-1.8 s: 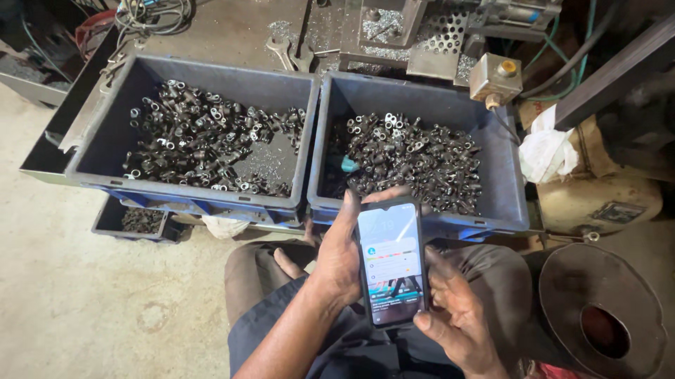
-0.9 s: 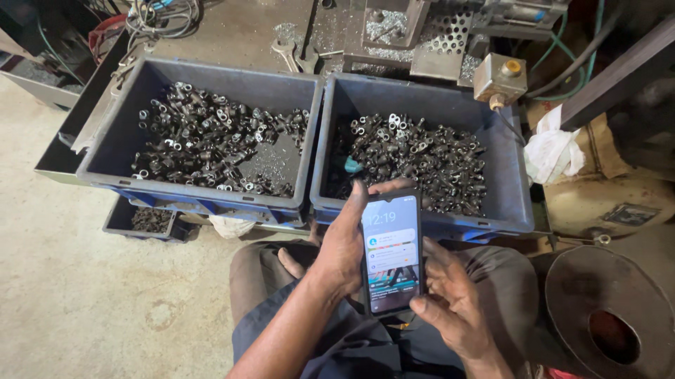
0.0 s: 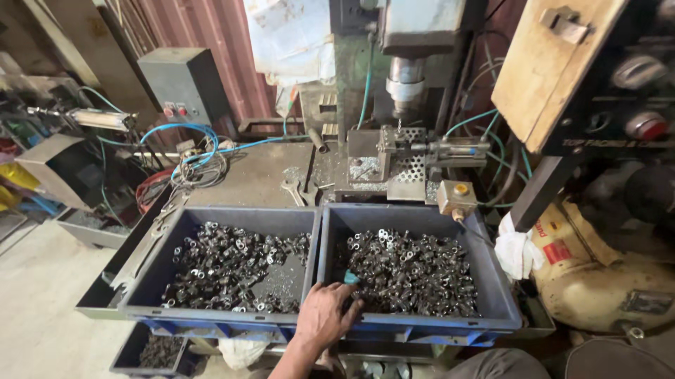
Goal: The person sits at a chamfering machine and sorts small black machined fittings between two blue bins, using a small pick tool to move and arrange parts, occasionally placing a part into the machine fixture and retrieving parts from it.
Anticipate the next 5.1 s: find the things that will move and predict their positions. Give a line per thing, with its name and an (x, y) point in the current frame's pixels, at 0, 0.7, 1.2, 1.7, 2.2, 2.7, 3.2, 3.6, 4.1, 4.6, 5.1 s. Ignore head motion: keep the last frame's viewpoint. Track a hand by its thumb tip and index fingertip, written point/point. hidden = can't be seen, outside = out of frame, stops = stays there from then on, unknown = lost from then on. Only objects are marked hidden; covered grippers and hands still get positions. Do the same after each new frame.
pick tool with light blue handle: (351, 278) (351, 278) (351, 278) (351, 278) (351, 278) (351, 278) (351, 278) (351, 278) (351, 278) (352, 269) (352, 262)
small black machined fitting: hidden hidden hidden hidden hidden hidden hidden (225, 256) (448, 277) (434, 281) (431, 277)
left hand: (359, 302)/(352, 286) (313, 270)/(308, 261) (232, 283)/(232, 283) (242, 297)/(239, 299) (231, 272)/(231, 271) (227, 268)/(228, 270) (230, 270)/(229, 277) (234, 261)/(233, 260) (447, 290)/(453, 272) (355, 292)/(368, 271) (338, 282)/(341, 275)
right hand: (383, 358)/(369, 341) outside/(346, 375) (409, 299)/(414, 279) (419, 303)/(426, 282) (432, 302)/(449, 272) (432, 304)/(449, 274) (433, 304)/(443, 282) (424, 299)/(430, 280) (455, 284)/(448, 275) (427, 293)/(422, 284) (426, 289)/(422, 277)

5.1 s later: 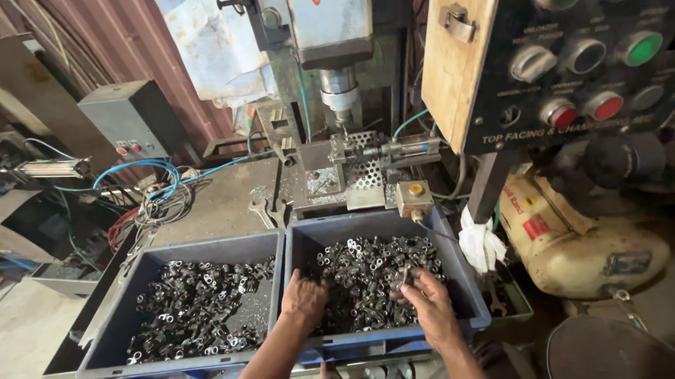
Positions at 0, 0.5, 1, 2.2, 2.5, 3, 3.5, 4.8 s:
pick tool with light blue handle: (324, 277) (325, 269) (329, 171) (304, 247) (318, 256) (324, 258) (323, 255) (342, 291)
small black machined fitting: (406, 277) (402, 280) (389, 283) (386, 268) (365, 197) (363, 164) (347, 157) (347, 157)
left hand: (320, 294)/(323, 286) (328, 287)/(320, 280) (331, 179)/(319, 176) (315, 250)/(307, 238) (321, 261)/(319, 245) (327, 263)/(324, 247) (326, 260)/(325, 244) (336, 298)/(338, 282)
right hand: (404, 289)/(400, 278) (396, 294)/(396, 278) (394, 299)/(394, 289) (401, 278)/(395, 274) (386, 202)/(384, 198) (383, 163)/(385, 161) (408, 199)/(411, 182) (433, 297)/(435, 280)

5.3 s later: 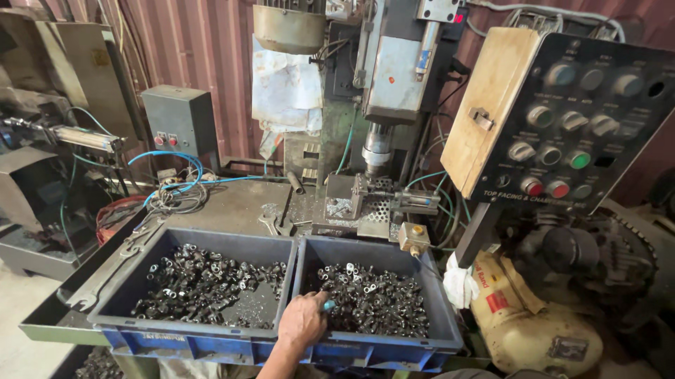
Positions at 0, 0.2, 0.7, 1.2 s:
pick tool with light blue handle: (328, 305) (327, 304) (314, 312) (300, 335)
left hand: (319, 314)/(324, 299) (319, 312)/(323, 297) (307, 319)/(313, 303) (297, 343)/(302, 317)

